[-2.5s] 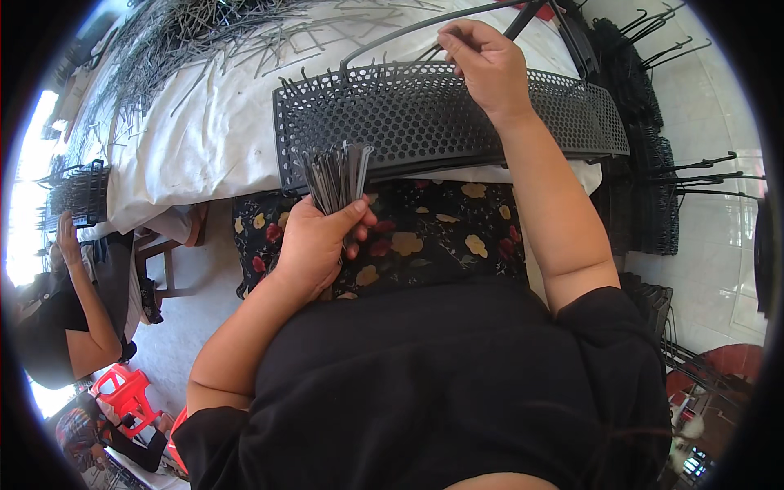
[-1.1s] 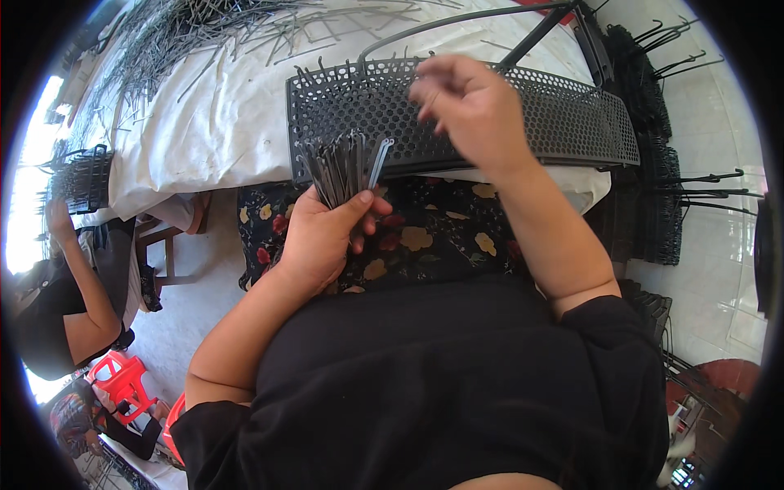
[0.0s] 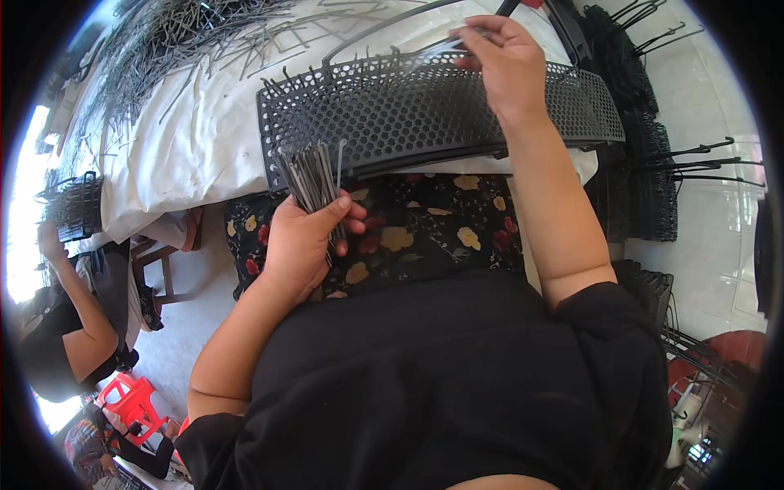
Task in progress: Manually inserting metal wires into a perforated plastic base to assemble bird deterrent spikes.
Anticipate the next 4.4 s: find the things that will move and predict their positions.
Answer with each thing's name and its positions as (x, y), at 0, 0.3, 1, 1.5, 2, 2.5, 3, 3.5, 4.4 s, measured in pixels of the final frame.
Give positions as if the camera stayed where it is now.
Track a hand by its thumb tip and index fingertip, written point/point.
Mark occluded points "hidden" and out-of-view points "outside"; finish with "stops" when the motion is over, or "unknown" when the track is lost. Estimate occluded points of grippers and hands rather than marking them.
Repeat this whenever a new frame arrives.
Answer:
small bunch of hooked metal wires: (439, 47) (454, 37) (441, 43) (446, 38) (455, 40) (453, 40) (454, 44) (449, 47) (425, 49)
right hand: (466, 31)/(465, 22) (491, 20)/(492, 13) (468, 26)/(465, 17) (470, 9)/(470, 5) (473, 14)/(476, 12) (482, 11)/(485, 11) (486, 15)/(488, 15) (478, 18)/(481, 17) (446, 22)/(444, 19)

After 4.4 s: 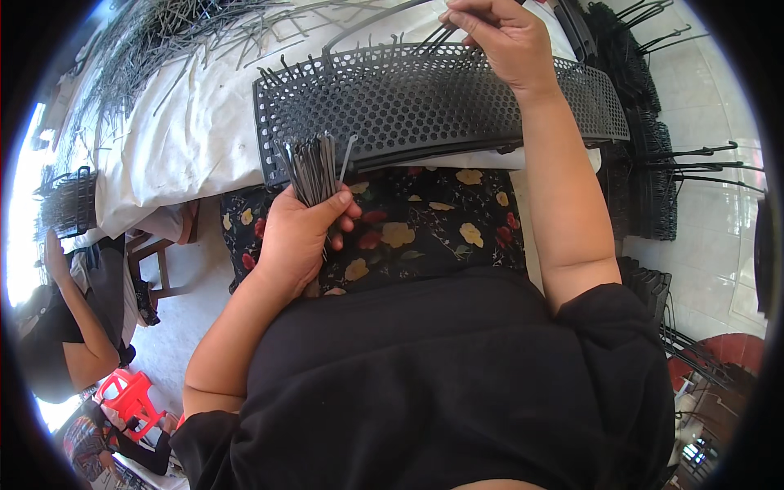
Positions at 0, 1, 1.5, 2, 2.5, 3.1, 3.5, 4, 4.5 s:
bundle of dark metal wires: (314, 174) (316, 172) (315, 173) (314, 173) (319, 173) (328, 180) (327, 176) (325, 173) (351, 155)
small bunch of hooked metal wires: (436, 39) (423, 39) (421, 41) (411, 42) hidden hidden hidden hidden hidden
hooked metal wire: (347, 159) (350, 159) (348, 160) (348, 160) (353, 156) (361, 175) (473, 32) (450, 47) hidden
hooked metal wire: hidden hidden hidden hidden hidden hidden hidden (376, 164) (416, 137)
hooked metal wire: hidden hidden hidden hidden hidden hidden hidden (367, 160) (400, 142)
left hand: (346, 191)/(347, 190) (348, 192)/(347, 190) (347, 191)/(347, 189) (346, 191)/(347, 190) (345, 188)/(349, 186) (355, 198)/(369, 196) (356, 197)/(358, 183) (355, 192)/(354, 187) (387, 178)/(386, 173)
right hand: (459, 13)/(457, 10) (430, 19)/(422, 12) (430, 24)/(426, 20) (414, 26)/(417, 23) (418, 32)/(418, 20) (372, 159)/(360, 153) (487, 18)/(495, 8) (455, 40)/(451, 32) (430, 101)/(424, 89)

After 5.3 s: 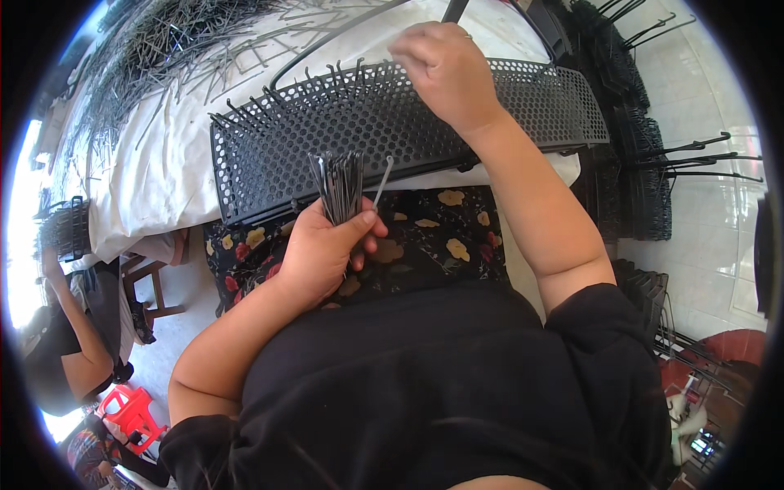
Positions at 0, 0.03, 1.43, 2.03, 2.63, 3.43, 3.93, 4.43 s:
hooked metal wire: (383, 180) (384, 180) (364, 186) (390, 150) (427, 54) (426, 57) hidden hidden
hooked metal wire: hidden hidden hidden hidden (382, 163) (376, 162) (373, 157) (456, 50)
right hand: (406, 46)/(400, 35) (406, 50)/(400, 38) (365, 177)/(377, 155) (393, 138)/(395, 139) (433, 38)/(449, 21) (431, 34)/(448, 21) (399, 108)/(397, 96) (465, 38)/(480, 24)

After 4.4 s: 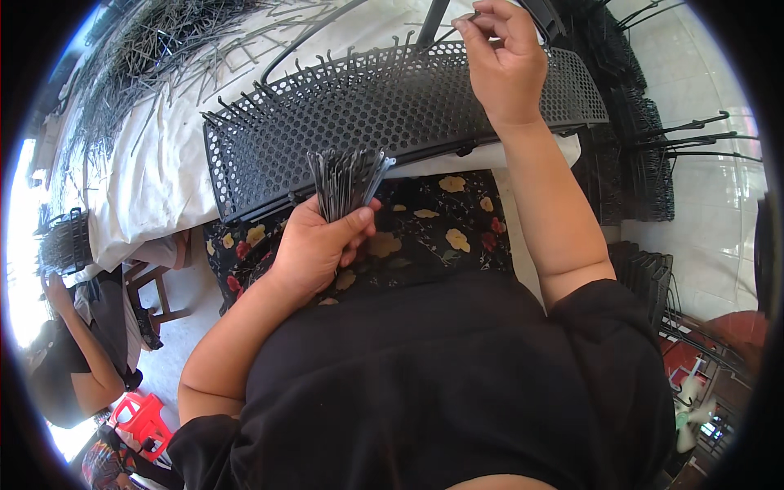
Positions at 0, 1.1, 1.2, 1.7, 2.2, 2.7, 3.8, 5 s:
bundle of dark metal wires: (344, 185) (331, 199) (332, 201) (340, 184) (329, 184) (330, 184) (326, 183) hidden
hooked metal wire: hidden (368, 193) (363, 201) (449, 33) hidden hidden hidden hidden
hooked metal wire: hidden hidden hidden (376, 169) (375, 170) (390, 145) hidden hidden
hooked metal wire: hidden hidden hidden hidden hidden hidden (368, 169) (451, 49)
left hand: (369, 211)/(374, 206) (334, 241)/(362, 243) (338, 240)/(365, 243) (363, 207)/(372, 194) (359, 203)/(360, 200) (357, 202)/(362, 196) (357, 200)/(365, 195) unknown
right hand: (458, 20)/(471, 6) (380, 195)/(368, 177) (385, 182)/(375, 168) (467, 15)/(479, 10) (411, 64)/(423, 62) (421, 93)/(425, 86) (377, 148)/(378, 142) (475, 24)/(470, 25)

